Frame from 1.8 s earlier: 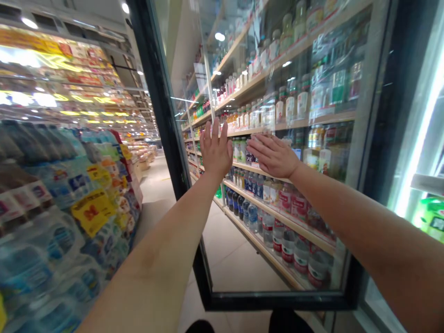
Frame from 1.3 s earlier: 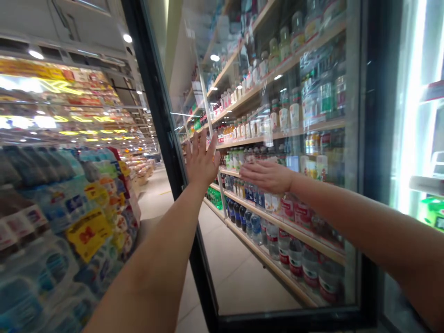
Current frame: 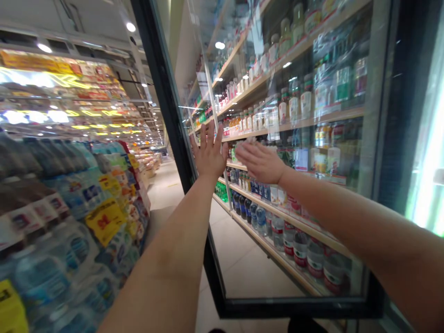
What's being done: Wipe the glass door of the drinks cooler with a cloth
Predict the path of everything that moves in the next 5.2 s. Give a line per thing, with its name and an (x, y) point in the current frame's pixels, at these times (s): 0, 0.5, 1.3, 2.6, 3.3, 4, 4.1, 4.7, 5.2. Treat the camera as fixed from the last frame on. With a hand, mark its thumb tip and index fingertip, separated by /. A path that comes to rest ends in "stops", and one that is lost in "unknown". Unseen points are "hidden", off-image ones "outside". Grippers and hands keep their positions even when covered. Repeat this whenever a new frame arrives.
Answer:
small white patterned cloth: (244, 148) (232, 157) (227, 140) (215, 166) (217, 164) (243, 186) (235, 172) (212, 155) (222, 164)
left hand: (227, 143)/(222, 125) (224, 149)/(221, 132) (218, 171)/(205, 155) (223, 177)/(210, 164) (224, 173)/(215, 154) (239, 192)/(251, 180) (236, 181)/(243, 166) (223, 167)/(223, 148) (227, 173)/(227, 155)
right hand: (247, 169)/(231, 157) (238, 175)/(225, 166) (232, 150)/(218, 140) (258, 161)/(247, 145) (270, 169)/(265, 151) stops

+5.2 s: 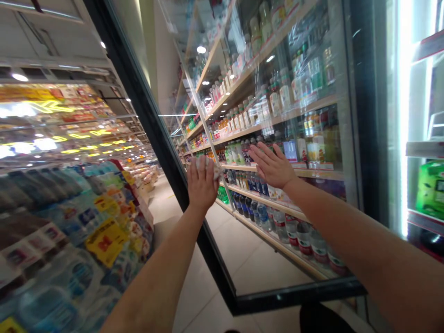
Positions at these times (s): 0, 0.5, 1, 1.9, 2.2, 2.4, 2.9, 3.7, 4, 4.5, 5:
small white patterned cloth: (210, 169) (207, 169) (234, 177) (227, 169) (225, 162) (231, 180) (227, 186) (202, 169) (211, 180) (234, 169) (243, 162)
left hand: (216, 177)/(213, 160) (214, 176)/(209, 160) (236, 191)/(241, 174) (232, 184)/(236, 167) (228, 173)/(232, 155) (234, 190)/(238, 174) (227, 194)/(233, 179) (208, 177)/(202, 159) (215, 187)/(211, 170) (237, 184)/(242, 166) (241, 171)/(244, 151)

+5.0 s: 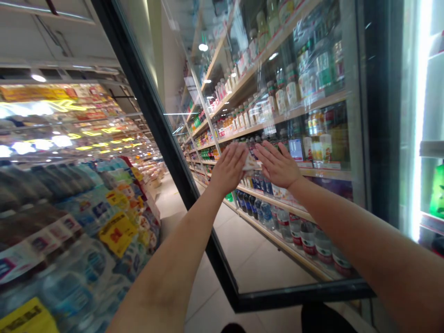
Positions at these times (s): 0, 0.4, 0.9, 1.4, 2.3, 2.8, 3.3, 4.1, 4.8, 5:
small white patterned cloth: (246, 160) (249, 167) (246, 163) (239, 170) (223, 176) (215, 174) (231, 171) (255, 167) (245, 173) (238, 150)
left hand: (245, 169)/(247, 149) (250, 178)/(254, 160) (249, 174)/(251, 155) (241, 181)/(245, 164) (227, 183)/(226, 165) (222, 180)/(216, 163) (236, 179)/(234, 161) (255, 173)/(254, 155) (253, 182)/(251, 164) (241, 158)/(235, 139)
right hand: (262, 166)/(253, 150) (263, 166)/(253, 150) (262, 166)/(253, 150) (262, 166)/(253, 151) (262, 166)/(253, 151) (262, 166)/(252, 151) (262, 166)/(253, 151) (261, 168)/(253, 152) (268, 118)/(270, 93) (269, 119)/(272, 95)

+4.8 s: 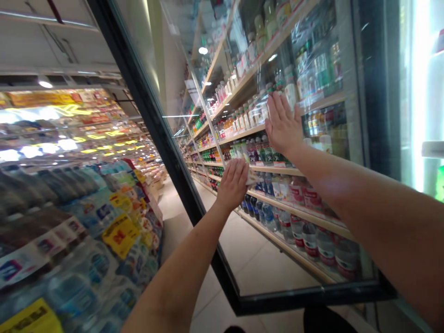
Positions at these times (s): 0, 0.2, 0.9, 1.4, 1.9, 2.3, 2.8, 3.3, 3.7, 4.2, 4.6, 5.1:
small white patterned cloth: (244, 175) (237, 153) (226, 148) (242, 161) (222, 161) (203, 150) (207, 170) (224, 145) (236, 154) (257, 163) (239, 155) (227, 157)
left hand: (252, 184)/(250, 166) (241, 160)/(234, 141) (232, 156)/(228, 138) (244, 169)/(241, 151) (227, 167)/(217, 149) (209, 155)/(196, 139) (215, 176)/(202, 161) (229, 152)/(217, 134) (240, 164)/(232, 143) (259, 170)/(257, 151) (244, 162)/(234, 144) (233, 162)/(222, 145)

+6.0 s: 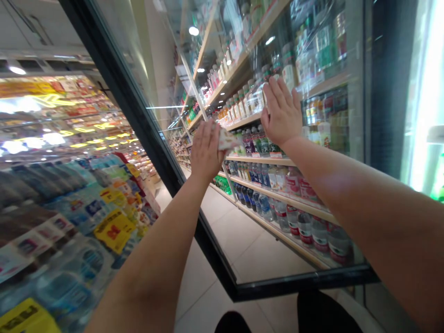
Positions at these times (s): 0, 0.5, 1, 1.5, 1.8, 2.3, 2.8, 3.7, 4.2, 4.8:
small white patterned cloth: (224, 139) (229, 136) (223, 154) (210, 154) (213, 165) (203, 165) (214, 144) (253, 154) (262, 162) (254, 136)
left hand: (228, 148)/(221, 125) (234, 146)/(224, 123) (230, 164)/(222, 141) (218, 163)/(207, 142) (217, 171)/(208, 151) (208, 169)/(192, 153) (216, 149)/(205, 131) (255, 159)/(254, 136) (257, 167)/(267, 149) (254, 143)/(255, 118)

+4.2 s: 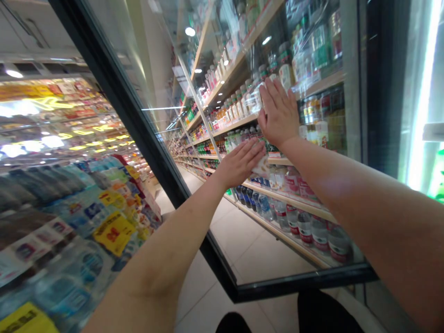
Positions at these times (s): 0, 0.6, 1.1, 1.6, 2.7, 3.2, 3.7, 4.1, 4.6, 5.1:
small white patterned cloth: (259, 163) (252, 137) (233, 135) (222, 146) (215, 144) (203, 146) (203, 141) (215, 136) (224, 102) (218, 136)
left hand: (255, 168)/(265, 149) (252, 144)/(252, 119) (238, 144)/(232, 119) (227, 155)/(219, 131) (219, 150)/(200, 129) (210, 149)/(190, 132) (214, 148)/(190, 131) (208, 149)/(195, 132) stops
right hand: (262, 112)/(259, 87) (262, 111)/(259, 87) (262, 113)/(259, 87) (262, 114)/(259, 87) (238, 132)/(226, 105) (210, 156)/(195, 138) (207, 139)/(199, 134) (224, 141)/(216, 135) (232, 116)/(223, 99) (233, 146)/(216, 137)

